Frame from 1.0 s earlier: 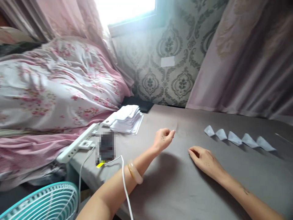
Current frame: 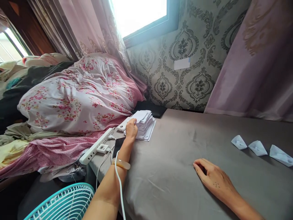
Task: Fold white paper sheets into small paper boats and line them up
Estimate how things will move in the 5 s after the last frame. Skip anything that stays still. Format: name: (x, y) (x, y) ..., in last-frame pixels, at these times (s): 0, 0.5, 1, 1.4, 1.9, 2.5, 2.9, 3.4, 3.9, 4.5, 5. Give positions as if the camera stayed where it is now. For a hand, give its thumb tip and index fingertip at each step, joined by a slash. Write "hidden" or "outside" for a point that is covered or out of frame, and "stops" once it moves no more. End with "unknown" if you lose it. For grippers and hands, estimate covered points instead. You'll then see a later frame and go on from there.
white paper sheet: (141, 116) (141, 115) (146, 113) (147, 112) (147, 114) (147, 113) (147, 113) (171, 112) (199, 165) (202, 156) (205, 162)
left hand: (134, 124)/(138, 120) (138, 119)/(138, 117) (148, 113)/(141, 114) (147, 113)/(141, 114) (142, 111)/(141, 112) (146, 112)/(139, 112) (141, 112)/(141, 112) (159, 107)/(159, 108) (190, 145)/(187, 147) (198, 155)/(194, 149) (196, 150)/(192, 154)
right hand: (195, 165)/(195, 169) (195, 164)/(196, 169) (196, 164)/(196, 169) (197, 163)/(196, 169) (197, 164)/(196, 169) (198, 164)/(197, 170) (198, 164)/(197, 170) (202, 158)/(198, 162) (206, 161)/(207, 152) (210, 157)/(208, 153) (212, 154)/(208, 156)

